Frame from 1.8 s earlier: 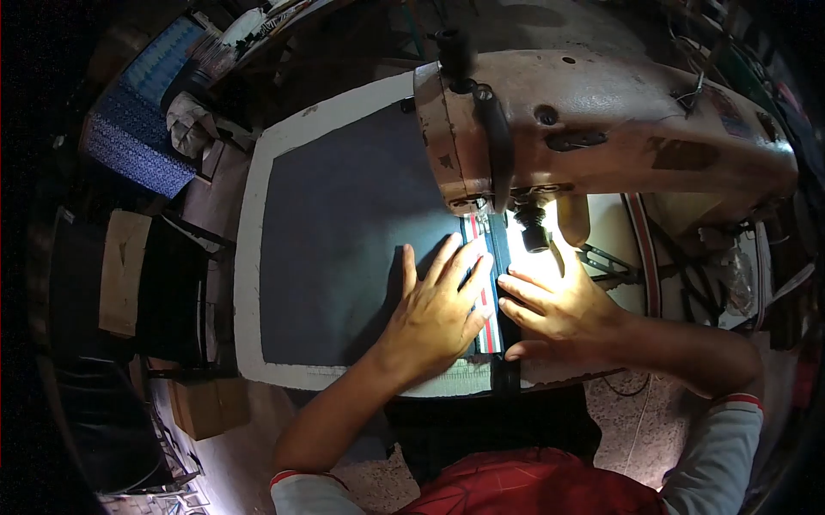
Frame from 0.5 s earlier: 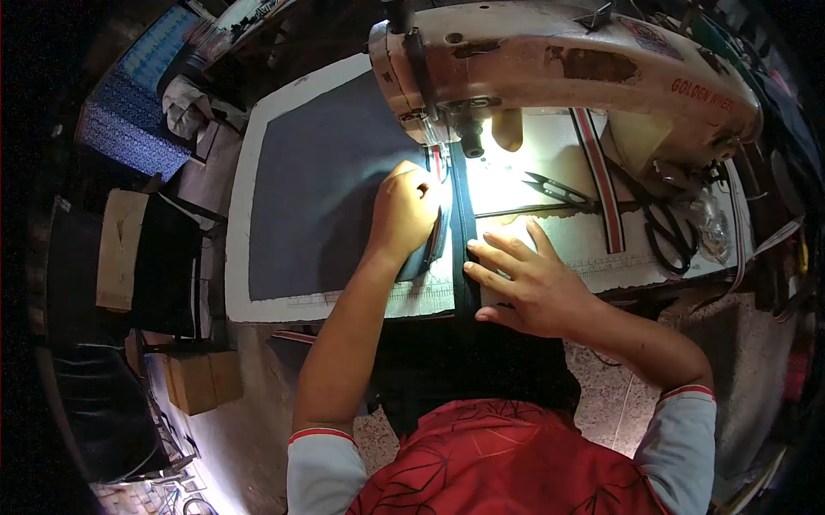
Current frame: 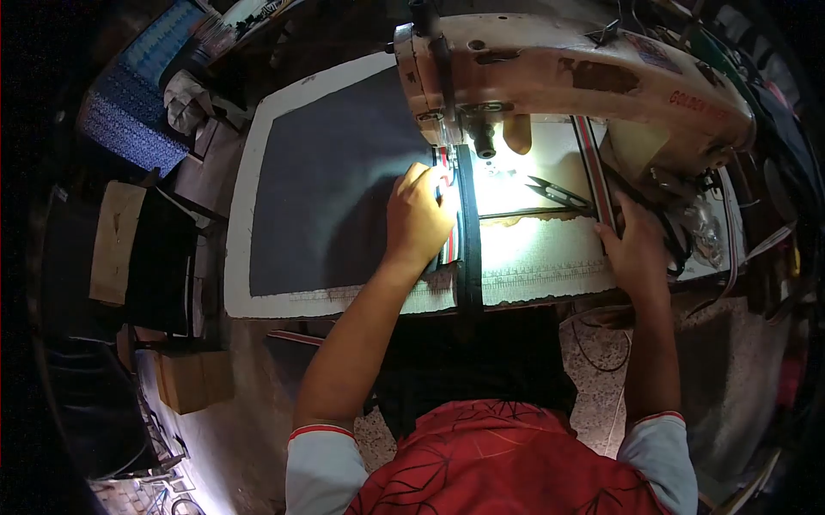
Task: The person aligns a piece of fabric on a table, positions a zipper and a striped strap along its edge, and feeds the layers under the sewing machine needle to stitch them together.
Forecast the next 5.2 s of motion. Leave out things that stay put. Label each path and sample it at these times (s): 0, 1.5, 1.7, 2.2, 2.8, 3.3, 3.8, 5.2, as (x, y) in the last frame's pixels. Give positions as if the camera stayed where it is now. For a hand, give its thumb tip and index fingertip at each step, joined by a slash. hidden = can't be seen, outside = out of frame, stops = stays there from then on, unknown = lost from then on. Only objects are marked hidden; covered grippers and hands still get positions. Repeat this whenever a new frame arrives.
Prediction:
long red, white and black striped strap: (592, 167) (640, 183) (638, 198) (633, 181) (541, 198) (527, 193) (538, 203) (548, 208)
gray fabric panel with striped trim: (335, 187) (361, 198) (392, 206) stops
left hand: (446, 188)/(445, 184) (454, 194)/(444, 173) (572, 281)/(553, 236) (582, 267)/(587, 264) (452, 244)/(453, 242) (432, 286)/(432, 274) (444, 293)/(442, 279) (465, 332)/(462, 324)
right hand: (602, 221)/(619, 190) (668, 262)/(681, 228) (636, 276)/(648, 233) (607, 266)/(614, 231) (605, 153)/(595, 127) (587, 129)/(585, 105) (585, 126)/(571, 114) (580, 101)/(577, 108)

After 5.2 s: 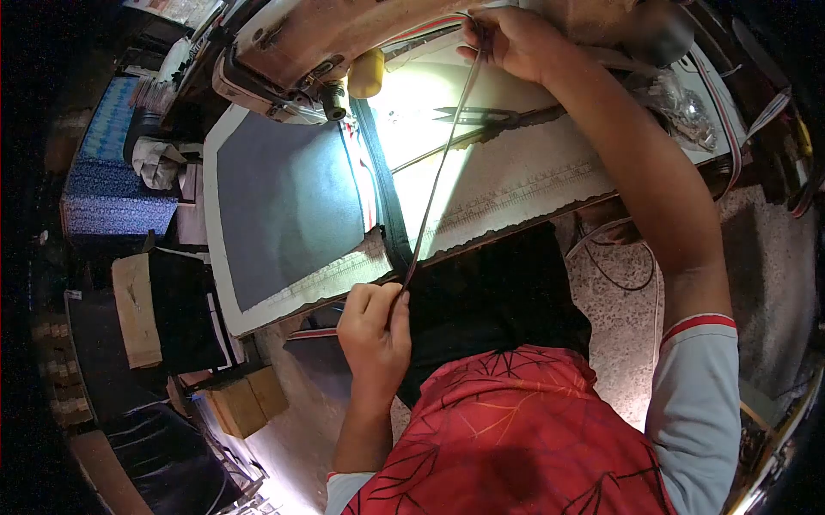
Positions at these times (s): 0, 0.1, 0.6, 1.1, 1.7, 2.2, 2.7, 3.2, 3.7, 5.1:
long red, white and black striped strap: (450, 135) (444, 139) (428, 133) (428, 120) hidden hidden (510, 68) (478, 48) (467, 48) (475, 52)
gray fabric panel with striped trim: (285, 200) (285, 200) (285, 200) (285, 200) (285, 200) (251, 208) (250, 202) (253, 192) (250, 182) (253, 175)
left hand: (402, 295)/(396, 287) (391, 296)/(386, 292) (327, 199)/(319, 185) (336, 151)/(331, 141) (391, 174)/(391, 168) (356, 158)/(340, 158) (353, 151)/(349, 153) (348, 154)/(343, 156) stops
right hand: (462, 10)/(461, 18) (464, 12)/(466, 19) (459, 27)/(480, 2) (481, 108)/(456, 96) (434, 168)/(403, 145) (408, 126)/(417, 109) (407, 145)/(386, 139) (386, 145)/(369, 132) (377, 137)/(388, 121) (393, 145)/(382, 131)

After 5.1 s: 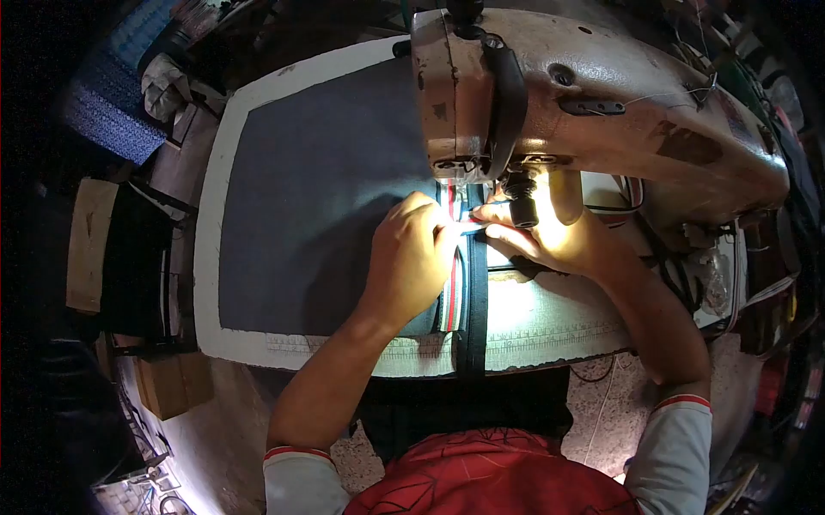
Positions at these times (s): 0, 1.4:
left hand: (447, 223)/(440, 228) (446, 253)/(459, 230)

